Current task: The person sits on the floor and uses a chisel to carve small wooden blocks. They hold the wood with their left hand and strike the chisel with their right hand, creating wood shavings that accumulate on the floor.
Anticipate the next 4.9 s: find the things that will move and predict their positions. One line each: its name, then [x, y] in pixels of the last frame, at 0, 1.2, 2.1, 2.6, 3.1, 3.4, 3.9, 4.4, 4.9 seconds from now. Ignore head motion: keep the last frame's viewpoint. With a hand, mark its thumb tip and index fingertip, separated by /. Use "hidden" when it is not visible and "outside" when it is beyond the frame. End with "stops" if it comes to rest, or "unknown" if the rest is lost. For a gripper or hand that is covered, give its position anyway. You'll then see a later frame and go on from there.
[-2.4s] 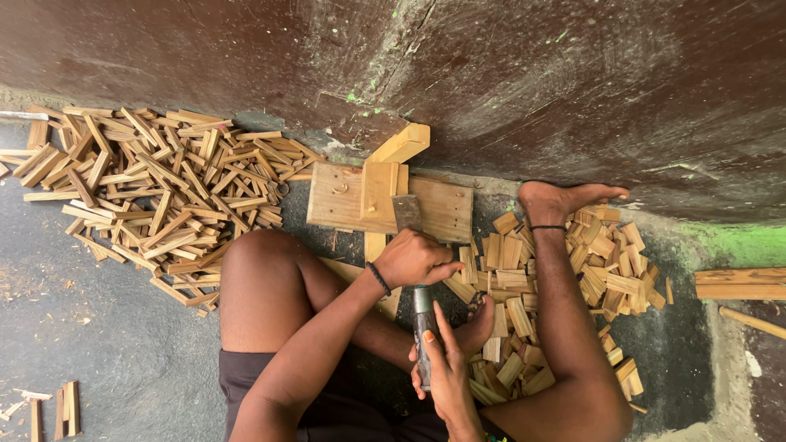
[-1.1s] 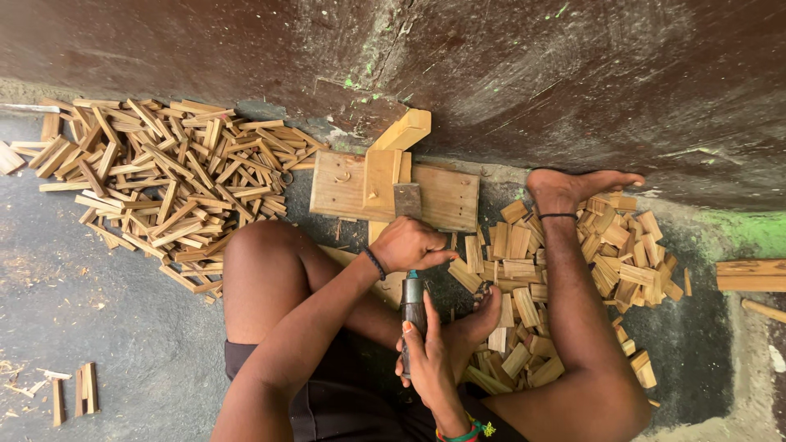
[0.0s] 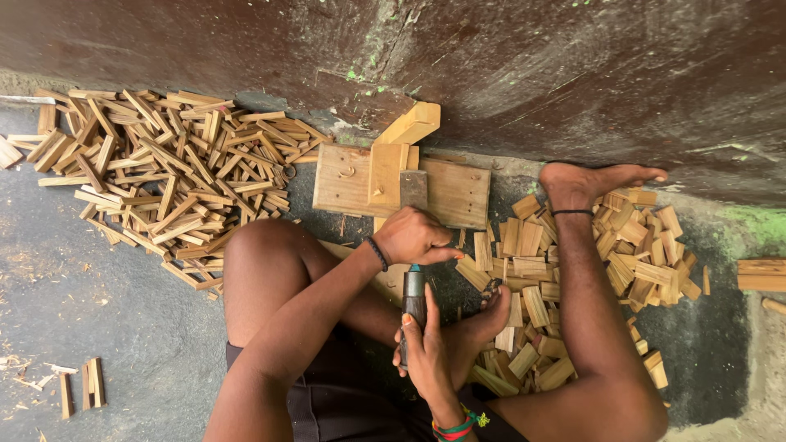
wide chisel with teal neck and dark handle: [414, 273] [435, 278] [419, 258] [408, 238] [455, 231] [435, 255] [428, 261] [436, 268] [427, 277]
left hand: [458, 257]/[427, 247] [478, 259]/[452, 254] [461, 232]/[438, 232] [454, 215]/[436, 212] [386, 187]/[375, 167] [394, 184]/[392, 157] [395, 181]/[385, 164] [393, 180]/[379, 155] [471, 265]/[470, 231]
right hand: [406, 320]/[428, 287] [437, 324]/[450, 290] [412, 301]/[431, 270] [399, 275]/[418, 246] [455, 278]/[460, 250] [430, 294]/[442, 270] [411, 308]/[436, 279] [423, 314]/[447, 286] [426, 327]/[445, 295]

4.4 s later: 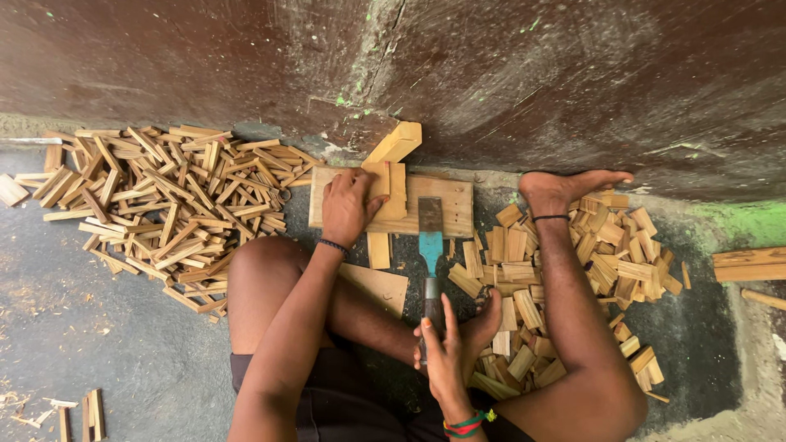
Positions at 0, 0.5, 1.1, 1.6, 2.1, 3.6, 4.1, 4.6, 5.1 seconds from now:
wide chisel with teal neck and dark handle: [431, 280] [422, 287] [415, 289] [405, 289] [400, 255] [425, 286] [423, 288] [415, 284] [411, 275]
left hand: [385, 198]/[371, 176] [462, 272]/[460, 240] [456, 275]/[441, 265] [445, 272]/[413, 264] [448, 239]/[416, 231] [463, 263]/[442, 265] [460, 259]/[436, 261] [454, 259]/[430, 259] [451, 258]/[423, 252]
right hand: [421, 325]/[443, 297] [424, 337]/[441, 306] [422, 338]/[434, 309] [405, 338]/[422, 307] [397, 295]/[416, 268] [436, 333]/[446, 301] [431, 333]/[442, 300] [415, 331]/[432, 298] [407, 319]/[425, 289]

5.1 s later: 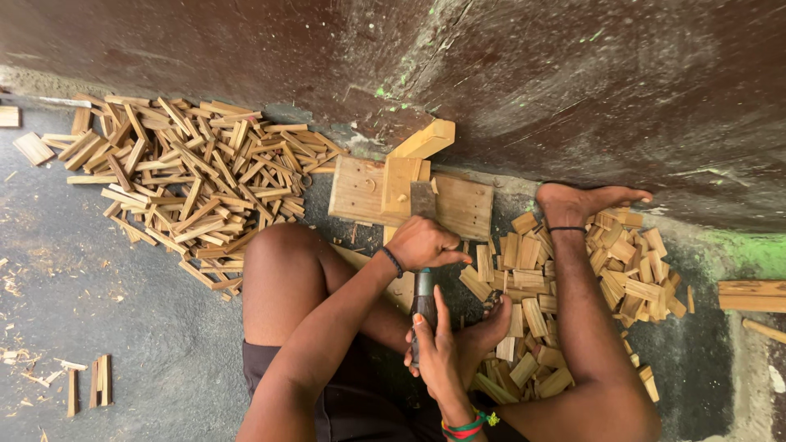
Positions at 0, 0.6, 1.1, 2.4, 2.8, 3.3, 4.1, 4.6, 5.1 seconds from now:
wide chisel with teal neck and dark handle: [424, 275] [426, 247] [439, 258] [443, 288] [442, 284] [431, 280] [420, 249] [443, 278] [443, 283]
left hand: [467, 262]/[438, 253] [472, 236]/[447, 228] [429, 217]/[419, 201] [491, 276]/[469, 266] [487, 269]/[462, 262] [479, 266]/[445, 259] [469, 246]/[439, 227] [493, 274]/[465, 261] [491, 272]/[465, 264]
right hand: [417, 318]/[435, 289] [422, 289]/[439, 263] [442, 304]/[452, 278] [447, 338]/[458, 305] [446, 332]/[457, 303] [428, 330]/[442, 300] [413, 290]/[431, 263] [442, 326]/[456, 294] [445, 332]/[458, 301]

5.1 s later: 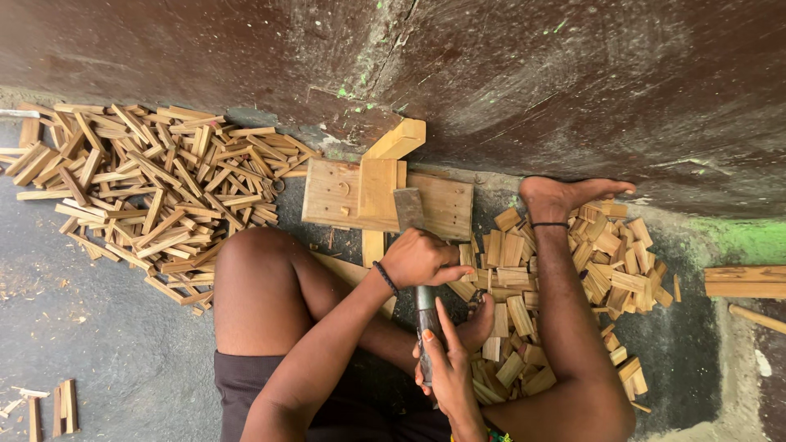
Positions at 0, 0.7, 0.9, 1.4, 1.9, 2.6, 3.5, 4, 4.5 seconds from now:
wide chisel with teal neck and dark handle: [422, 286] [415, 276] [412, 273] [408, 244] [438, 264] [435, 281] stops
left hand: [469, 274]/[443, 266] [460, 258]/[428, 252] [457, 258]/[424, 251] [461, 238]/[433, 221] [394, 199]/[386, 171] [395, 194]/[386, 166] [397, 200]/[390, 169] [392, 201]/[382, 174] [387, 190]/[371, 178]
right hand: [427, 336]/[439, 302] [414, 322]/[429, 288] [412, 320]/[427, 287] [408, 288]/[421, 258] [438, 306]/[450, 279] [432, 326]/[449, 295] stops

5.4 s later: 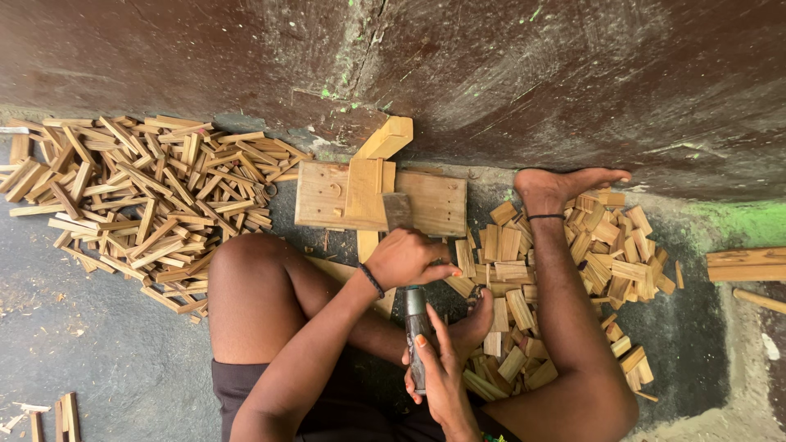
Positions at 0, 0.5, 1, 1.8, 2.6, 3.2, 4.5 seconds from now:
wide chisel with teal neck and dark handle: [413, 291] [408, 289] [396, 276] [393, 255] [421, 299] [414, 299] [400, 295]
left hand: [458, 275]/[442, 264] [450, 264]/[421, 259] [442, 256]/[408, 246] [438, 244]/[419, 228] [461, 284]/[433, 280] [453, 279]/[430, 277] [441, 265]/[416, 266]
right hand: [419, 340]/[429, 308] [417, 335]/[425, 304] [396, 323]/[412, 290] [397, 300]/[408, 272] [422, 353]/[440, 316] [418, 352]/[434, 314] [400, 342]/[416, 307]

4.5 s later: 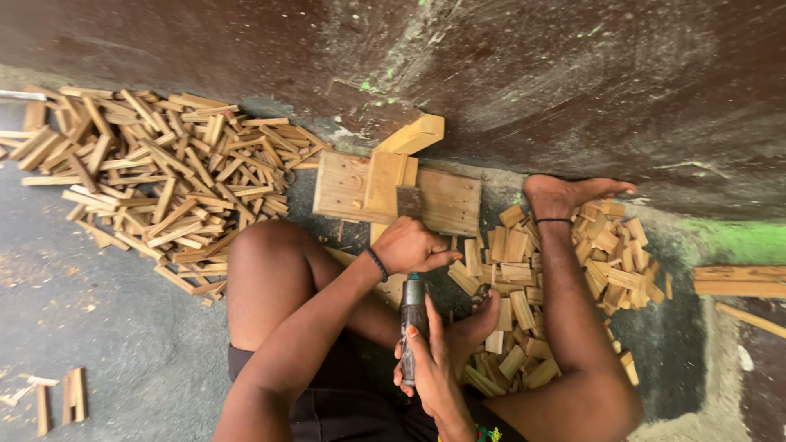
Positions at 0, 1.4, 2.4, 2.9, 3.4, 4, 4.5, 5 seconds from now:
wide chisel with teal neck and dark handle: [413, 285] [411, 247] [427, 268] [416, 274] [415, 255] [411, 249] [408, 240] [447, 263]
left hand: [456, 258]/[430, 257] [455, 228]/[424, 222] [471, 254]/[446, 247] [456, 252]/[430, 251] [453, 233]/[438, 233] [451, 226]/[428, 227] [447, 218]/[428, 215] [397, 189]/[395, 162]
right hand: [412, 330]/[427, 297] [404, 290]/[422, 259] [426, 316]/[441, 283] [416, 322]/[429, 288] [412, 299]/[424, 268] [404, 295]/[419, 263] [406, 281]/[415, 253] [445, 299]/[454, 277]

